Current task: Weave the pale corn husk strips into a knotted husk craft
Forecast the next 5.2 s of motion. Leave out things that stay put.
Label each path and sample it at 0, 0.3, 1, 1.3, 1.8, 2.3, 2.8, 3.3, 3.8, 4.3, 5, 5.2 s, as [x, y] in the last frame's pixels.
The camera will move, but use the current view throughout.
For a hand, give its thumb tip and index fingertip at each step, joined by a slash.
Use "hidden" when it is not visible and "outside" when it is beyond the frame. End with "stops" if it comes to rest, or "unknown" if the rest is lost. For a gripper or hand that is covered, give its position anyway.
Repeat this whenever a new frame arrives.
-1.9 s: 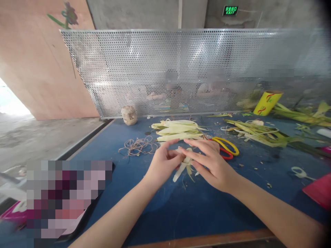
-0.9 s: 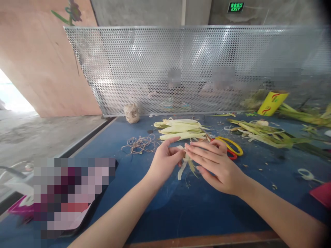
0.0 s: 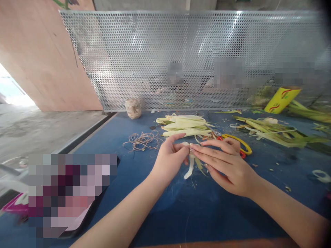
knotted pale corn husk strip: [190, 152] [192, 152] [192, 151] [195, 150] [195, 147] [200, 151] [202, 154] [204, 147] [207, 148] [202, 154] stops
left hand: [190, 147]/[187, 136] [191, 151]/[188, 136] [191, 149]/[189, 135] [197, 146]/[189, 134] [196, 144]/[186, 131] [201, 149]/[191, 132] [205, 153]/[195, 135] [205, 161]/[173, 121] [207, 168]/[177, 124] [211, 161]/[176, 126] [210, 155]/[181, 127] [210, 155]/[181, 127]
right hand: [208, 165]/[191, 153] [208, 164]/[192, 151] [208, 164]/[193, 150] [208, 161]/[201, 141] [204, 155]/[202, 159] [208, 148]/[200, 152] [203, 161]/[196, 154] [203, 152]/[193, 140] [204, 152]/[196, 146] [202, 158]/[193, 152] [203, 160]/[192, 139] [209, 153]/[194, 143]

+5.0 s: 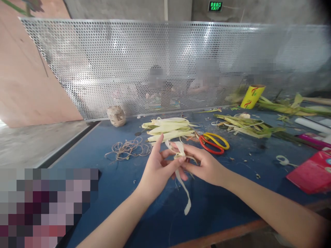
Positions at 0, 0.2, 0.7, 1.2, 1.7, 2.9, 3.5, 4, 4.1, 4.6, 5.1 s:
knotted pale corn husk strip: [180, 156] [181, 157] [186, 160] [176, 157] [180, 158] [184, 159] [188, 151] [182, 160] [182, 160] [184, 154] [183, 150]
left hand: [186, 158]/[162, 133] [185, 158]/[161, 133] [190, 160]/[174, 137] [185, 158]/[166, 134] [181, 155]/[160, 132] [186, 167]/[165, 127] [189, 168]/[168, 127] [185, 158]/[158, 132] [184, 158]/[156, 132] [177, 150]/[152, 131] [176, 149]/[153, 135]
right hand: [181, 164]/[170, 144] [185, 156]/[173, 148] [186, 148]/[184, 149] [182, 163]/[189, 167] [192, 158]/[201, 166] [181, 162]/[181, 162] [184, 151]/[185, 152] [179, 170]/[179, 167] [178, 169]/[178, 166] [181, 156]/[186, 158] [182, 153]/[187, 156]

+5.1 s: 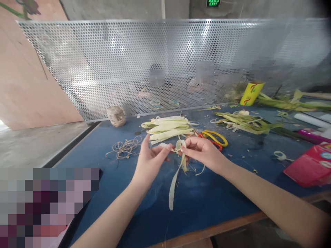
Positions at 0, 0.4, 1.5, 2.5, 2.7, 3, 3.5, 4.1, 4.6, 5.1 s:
knotted pale corn husk strip: [180, 148] [180, 150] [176, 152] [183, 154] [185, 155] [184, 155] [177, 153] [177, 151] stops
left hand: [174, 147]/[151, 134] [182, 155]/[167, 137] [181, 156]/[151, 130] [187, 161]/[163, 132] [188, 164]/[167, 134] [188, 165]/[164, 133] [180, 155]/[157, 130] [176, 153]/[158, 128] [181, 155]/[160, 129] [175, 146]/[146, 125]
right hand: [180, 150]/[185, 153] [181, 155]/[182, 154] [182, 162]/[171, 151] [182, 151]/[181, 154] [183, 149]/[182, 152] [184, 145]/[181, 149] [181, 159]/[185, 161] [185, 159]/[186, 156] [176, 161]/[178, 165] [177, 160]/[177, 163]

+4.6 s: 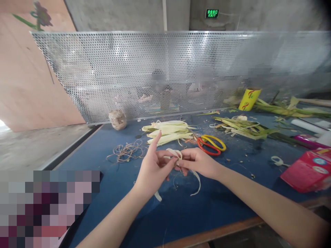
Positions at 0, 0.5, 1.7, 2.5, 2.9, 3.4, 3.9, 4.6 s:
knotted pale corn husk strip: [178, 157] [179, 155] [180, 152] [182, 158] [180, 159] [185, 161] [177, 160] [176, 159]
left hand: [180, 159]/[160, 133] [175, 149]/[147, 130] [181, 160]/[161, 134] [186, 163]/[166, 138] [182, 159]/[166, 138] [189, 165]/[175, 139] [183, 163]/[166, 136] [175, 153]/[158, 133]
right hand: [175, 164]/[177, 169] [176, 163]/[176, 167] [182, 149]/[173, 149] [181, 150]/[178, 149] [181, 152]/[179, 154] [185, 151]/[190, 157] [181, 162]/[177, 152] [186, 158]/[191, 161]

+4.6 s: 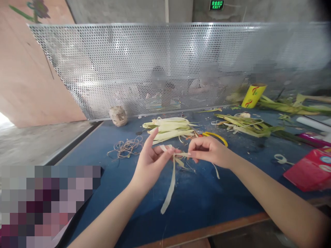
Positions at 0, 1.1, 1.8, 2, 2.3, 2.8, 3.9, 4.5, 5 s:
left hand: [175, 149]/[159, 129] [179, 151]/[164, 130] [179, 154]/[162, 131] [181, 155]/[163, 130] [179, 153]/[163, 130] [182, 155]/[164, 131] [182, 155]/[162, 133] [179, 156]/[163, 140] [178, 155]/[166, 139]
right hand: [187, 154]/[192, 158] [181, 159]/[178, 162] [181, 157]/[185, 165] [182, 157]/[185, 165] [182, 155]/[185, 167] [178, 163]/[178, 165] [181, 155]/[181, 159] [186, 156]/[176, 150] [183, 164]/[176, 163]

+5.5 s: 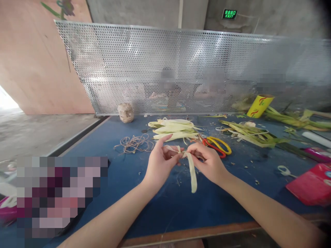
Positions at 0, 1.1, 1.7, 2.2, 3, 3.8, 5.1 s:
left hand: [184, 154]/[173, 136] [184, 156]/[178, 138] [186, 156]/[175, 138] [181, 150]/[167, 133] [185, 154]/[170, 135] [187, 158]/[169, 135] [189, 160]/[177, 140]
right hand: [188, 155]/[188, 158] [187, 147]/[189, 156] [187, 149]/[187, 156] [191, 150]/[190, 150] [189, 156]/[187, 157] [188, 158]/[183, 160] [187, 154]/[192, 154]

